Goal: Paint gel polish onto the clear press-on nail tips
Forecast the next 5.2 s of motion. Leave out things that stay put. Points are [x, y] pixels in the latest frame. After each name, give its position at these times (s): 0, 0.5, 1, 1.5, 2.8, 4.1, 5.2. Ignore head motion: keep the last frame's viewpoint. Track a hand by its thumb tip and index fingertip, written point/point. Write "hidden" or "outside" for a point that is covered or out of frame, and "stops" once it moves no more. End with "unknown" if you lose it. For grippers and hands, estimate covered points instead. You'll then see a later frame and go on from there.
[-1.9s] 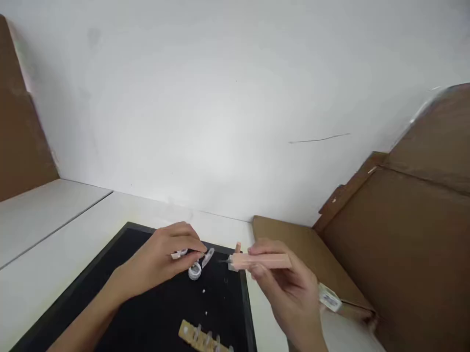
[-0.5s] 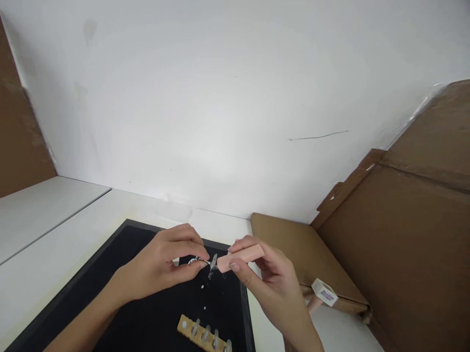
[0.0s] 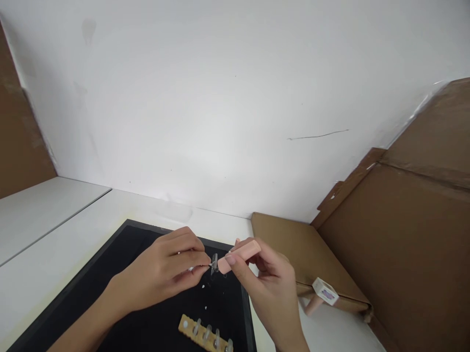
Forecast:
pink gel polish brush cap: [238, 255] [237, 259] [262, 265] [248, 268] [245, 277] [247, 267] [249, 260]
clear nail tip on metal stand: [214, 264] [218, 270] [219, 270] [219, 271] [217, 266] [218, 276] [206, 257]
left hand: [201, 262]/[210, 268] [207, 270]/[216, 277] [207, 262]/[219, 264] [207, 261]/[218, 267] [208, 262]/[216, 265] [209, 268]/[221, 274] [208, 254]/[212, 260]
right hand: [226, 248]/[230, 273] [225, 243]/[241, 279] [255, 251]/[255, 280] [235, 266]/[232, 269] [235, 278]/[231, 275] [238, 267]/[234, 262] [240, 253]/[235, 254]

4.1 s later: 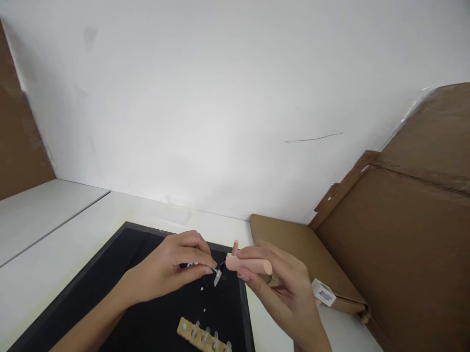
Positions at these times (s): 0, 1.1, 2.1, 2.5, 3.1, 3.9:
pink gel polish brush cap: [247, 265] [248, 258] [260, 260] [251, 257] [243, 261] [252, 263]
clear nail tip on metal stand: [218, 275] [206, 257] [206, 251] [212, 249] [212, 250] [215, 255]
left hand: [209, 267]/[221, 273] [208, 253]/[212, 259] [209, 249]/[211, 258] [208, 248]/[212, 259] [208, 242]/[209, 259] [209, 246]/[211, 264]
right hand: [237, 265]/[234, 260] [239, 252]/[235, 252] [250, 258]/[246, 249] [246, 260]/[237, 246] [237, 264]/[225, 257] [246, 265]/[234, 254]

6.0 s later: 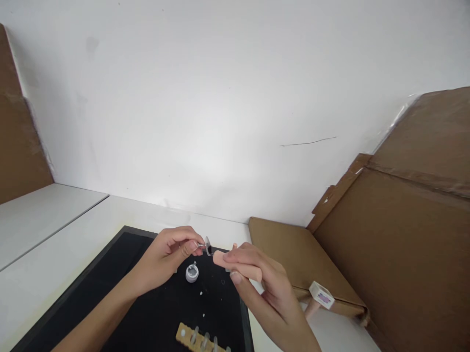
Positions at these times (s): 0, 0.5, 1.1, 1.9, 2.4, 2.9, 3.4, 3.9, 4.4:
pink gel polish brush cap: [236, 265] [252, 271] [245, 254] [254, 251] [261, 245] [282, 260] [284, 260] [260, 251] [259, 248]
clear nail tip on metal stand: [207, 245] [206, 251] [202, 259] [205, 261] [212, 267] [219, 274] [197, 297] [184, 311] [181, 301]
left hand: [200, 240]/[206, 251] [201, 245]/[207, 256] [200, 250]/[205, 257] [201, 252]/[206, 261] [207, 255]/[215, 265] [214, 266]/[216, 264] [194, 295]/[194, 293] [188, 312]/[186, 313] [186, 301]/[183, 312]
right hand: [231, 268]/[220, 260] [245, 270]/[238, 273] [241, 252]/[231, 253] [250, 248]/[240, 254] [257, 242]/[248, 243] [275, 255]/[267, 255] [275, 254]/[267, 260] [254, 246]/[248, 247] [252, 246]/[247, 245]

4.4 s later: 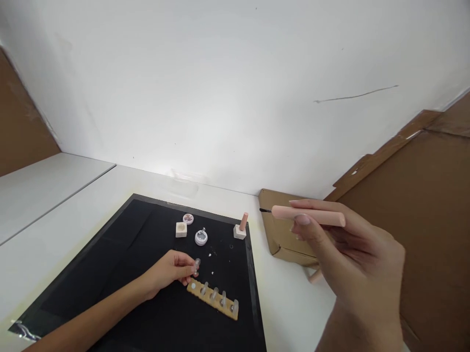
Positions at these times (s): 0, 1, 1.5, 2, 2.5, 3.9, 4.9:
pink gel polish brush cap: [306, 215] [299, 215] [302, 215] [304, 217] [337, 231] [277, 242] [263, 234]
clear nail tip on metal stand: [197, 266] [198, 279] [196, 281] [199, 287] stops
square white gel polish bottle: [181, 230] [181, 230] [181, 230] [181, 230] [178, 220] [211, 183] [209, 177]
left hand: [201, 265]/[198, 274] [199, 285]/[200, 285] [190, 282]/[195, 279] [178, 234]/[180, 218] [177, 227]/[176, 214] [205, 171]/[214, 181] [205, 170]/[209, 178]
right hand: [294, 212]/[287, 211] [290, 213]/[279, 217] [291, 213]/[282, 213] [291, 214]/[280, 213] [324, 226]/[310, 227] [271, 243]/[263, 240] [262, 231]/[251, 223]

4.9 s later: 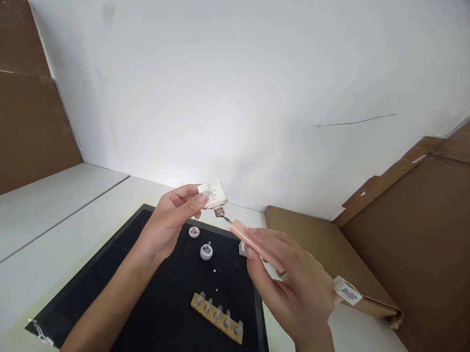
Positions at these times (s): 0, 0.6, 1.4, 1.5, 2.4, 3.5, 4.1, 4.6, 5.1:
pink gel polish brush cap: [254, 245] [244, 231] [244, 229] [246, 229] [267, 248] [255, 252] [252, 250] [245, 242] [241, 230]
left hand: [210, 192]/[213, 197] [210, 191]/[213, 184] [211, 192]/[212, 182] [211, 191]/[212, 183] [202, 183]/[212, 191] [206, 184]/[219, 194] [206, 185]/[213, 190] [207, 186]/[214, 190] [217, 198]/[219, 188]
right hand: [254, 244]/[243, 236] [244, 225]/[235, 225] [246, 214]/[234, 229] [246, 214]/[235, 230] [259, 246]/[256, 234] [256, 255]/[242, 237] [252, 252]/[235, 234] [248, 249]/[233, 234] [242, 233]/[234, 227]

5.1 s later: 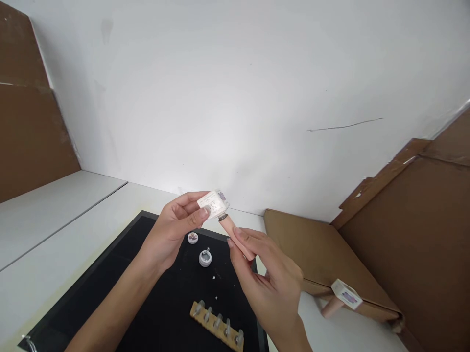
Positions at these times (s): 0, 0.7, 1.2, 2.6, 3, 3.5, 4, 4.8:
pink gel polish brush cap: [236, 237] [233, 252] [234, 239] [246, 239] [290, 250] [288, 240] [282, 234] [251, 224]
square white gel polish bottle: [214, 204] [211, 211] [211, 208] [216, 208] [192, 192] [204, 215] [197, 253] [185, 260]
left hand: [212, 206]/[214, 196] [209, 218]/[208, 201] [212, 215]/[208, 201] [212, 206]/[209, 199] [189, 194]/[187, 193] [204, 220]/[196, 208] [197, 259]/[197, 246] [181, 269]/[186, 255]
right hand: [238, 240]/[229, 234] [234, 246]/[227, 243] [235, 245]/[228, 238] [256, 250]/[243, 245] [288, 250]/[286, 269] [285, 241]/[280, 231] [283, 234]/[274, 227] [250, 221]/[247, 218]

